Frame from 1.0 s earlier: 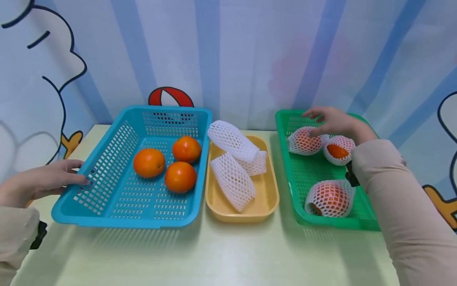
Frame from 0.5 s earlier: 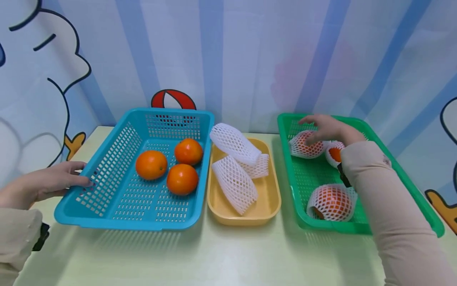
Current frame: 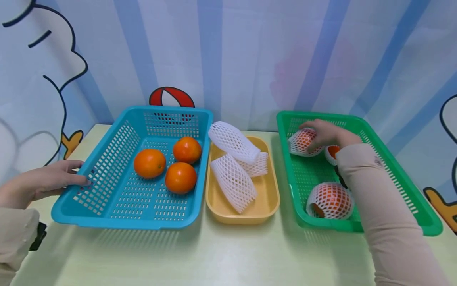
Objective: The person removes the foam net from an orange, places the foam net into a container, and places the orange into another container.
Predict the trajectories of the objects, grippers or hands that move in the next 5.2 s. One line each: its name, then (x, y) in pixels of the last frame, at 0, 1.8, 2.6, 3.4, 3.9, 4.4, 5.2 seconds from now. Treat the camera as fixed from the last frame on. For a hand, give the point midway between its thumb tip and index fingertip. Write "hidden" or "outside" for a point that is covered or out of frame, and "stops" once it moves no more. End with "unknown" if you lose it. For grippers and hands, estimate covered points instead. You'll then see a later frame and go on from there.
orange: (307, 141) (306, 128) (312, 122) (314, 123) (312, 126) (307, 128) (302, 130)
white foam net: (305, 141) (303, 129) (308, 122) (309, 124) (307, 126) (302, 129) (297, 130)
left hand: (104, 174) (104, 174) (104, 174) (105, 174) (104, 175) (102, 172) (104, 155)
right hand: (296, 140) (298, 131) (302, 124) (302, 125) (299, 127) (295, 130) (289, 130)

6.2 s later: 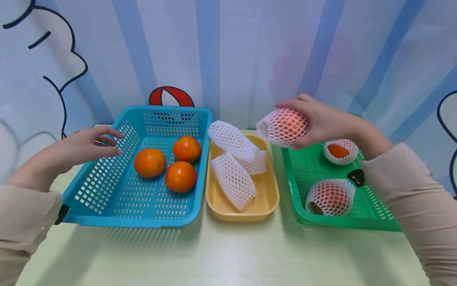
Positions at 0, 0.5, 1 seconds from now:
orange: (288, 127) (274, 126) hidden
white foam net: (283, 128) (270, 127) hidden
left hand: (132, 144) (153, 137) unknown
right hand: (278, 127) (266, 127) unknown

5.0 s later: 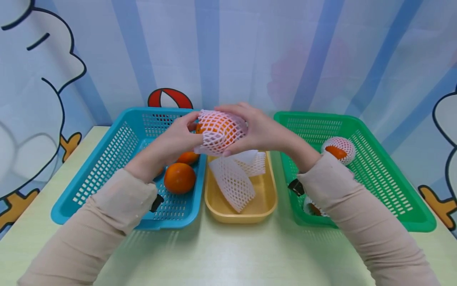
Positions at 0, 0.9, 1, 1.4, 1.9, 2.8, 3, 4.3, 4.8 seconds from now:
orange: (216, 132) (207, 142) (207, 142) (202, 141) (194, 141) (163, 177) (159, 187) (172, 200) (170, 202)
white foam net: (220, 132) (216, 142) (216, 142) (217, 142) (219, 143) (241, 171) (242, 174) (243, 198) (243, 198)
left hand: (212, 128) (205, 135) (204, 135) (199, 134) (196, 133) (176, 170) (173, 179) (185, 194) (185, 193)
right hand: (220, 133) (229, 140) (229, 140) (233, 141) (236, 140) (252, 162) (254, 166) (266, 169) (272, 167)

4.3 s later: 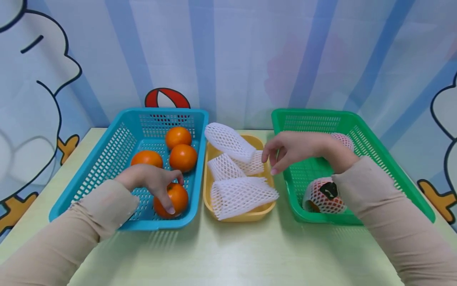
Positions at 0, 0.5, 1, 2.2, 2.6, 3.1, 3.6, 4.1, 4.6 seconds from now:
orange in white foam net: (341, 144) (341, 144) (341, 144) (341, 144) (341, 144) (341, 144) (333, 148) (325, 148) (315, 151)
left hand: (184, 194) (184, 193) (175, 178) (95, 168) (96, 171) (98, 176) (100, 179) stops
right hand: (264, 167) (270, 165) (280, 159) (320, 136) (325, 133) (331, 136) (331, 141) (322, 143) (313, 149)

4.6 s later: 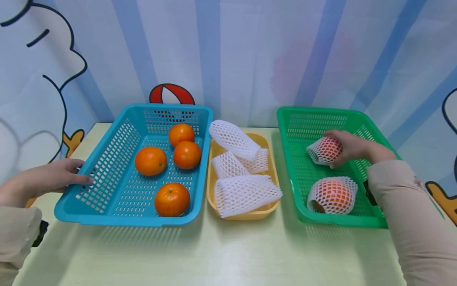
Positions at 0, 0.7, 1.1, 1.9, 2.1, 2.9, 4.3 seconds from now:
orange in white foam net: (326, 151) (328, 151) (327, 148) (328, 138) (328, 135) (325, 129) (314, 125)
left hand: (105, 174) (105, 174) (104, 175) (105, 174) (105, 174) (105, 173) (110, 148)
right hand: (319, 149) (322, 151) (320, 147) (321, 137) (321, 135) (316, 130) (307, 126)

